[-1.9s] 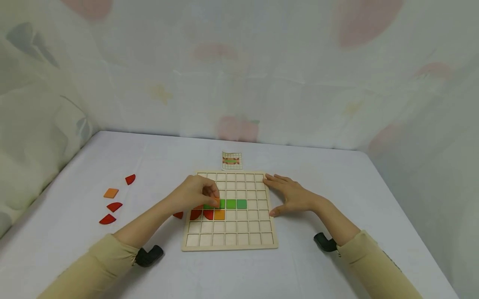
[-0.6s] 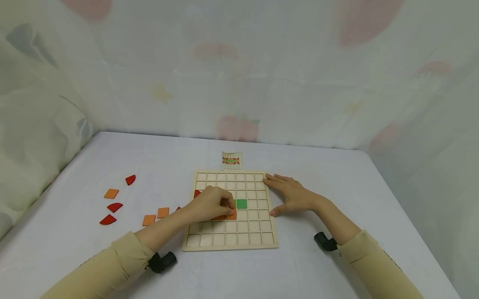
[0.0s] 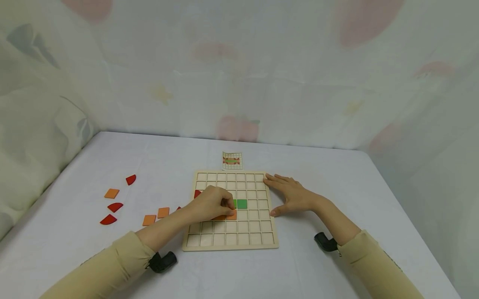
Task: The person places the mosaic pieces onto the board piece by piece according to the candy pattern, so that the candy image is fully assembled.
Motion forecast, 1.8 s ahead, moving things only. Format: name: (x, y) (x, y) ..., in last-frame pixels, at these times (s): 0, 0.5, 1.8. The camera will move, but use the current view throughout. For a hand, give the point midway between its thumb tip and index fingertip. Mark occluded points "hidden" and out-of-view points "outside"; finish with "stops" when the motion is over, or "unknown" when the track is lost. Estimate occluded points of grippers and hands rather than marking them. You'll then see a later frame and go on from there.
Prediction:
left hand: (228, 215) (228, 215) (218, 203)

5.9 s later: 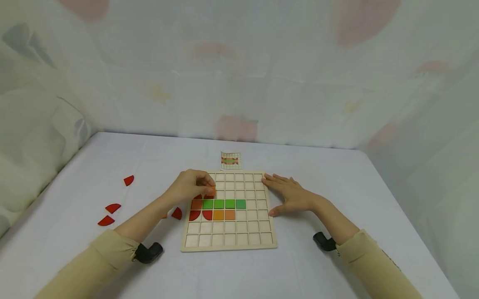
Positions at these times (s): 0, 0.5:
orange square tile: (210, 190) (219, 194)

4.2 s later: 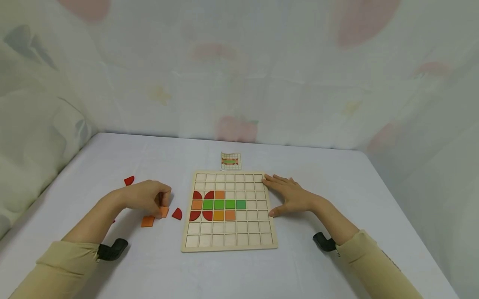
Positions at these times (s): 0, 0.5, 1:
orange square tile: (162, 212) (173, 202) (188, 194)
left hand: (156, 213) (167, 203) (183, 196)

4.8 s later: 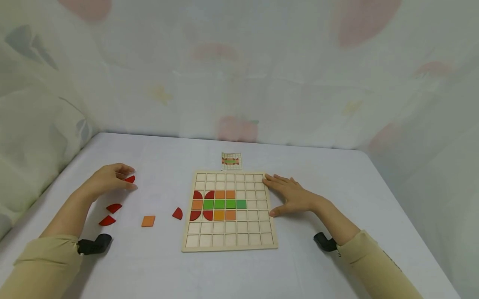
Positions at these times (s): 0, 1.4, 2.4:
red quarter-circle tile: (130, 179) (129, 179) (141, 179)

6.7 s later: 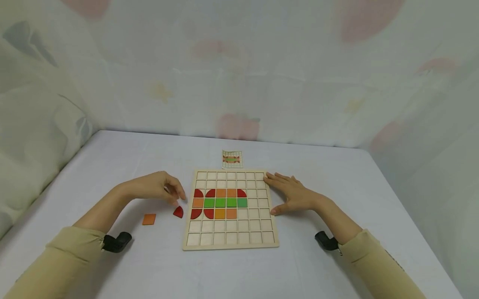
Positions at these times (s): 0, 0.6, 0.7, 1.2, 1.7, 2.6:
red quarter-circle tile: (179, 212) (179, 212) (179, 212) (179, 211) (180, 206) (189, 190)
left hand: (174, 205) (173, 213) (173, 213) (171, 214) (172, 208) (183, 190)

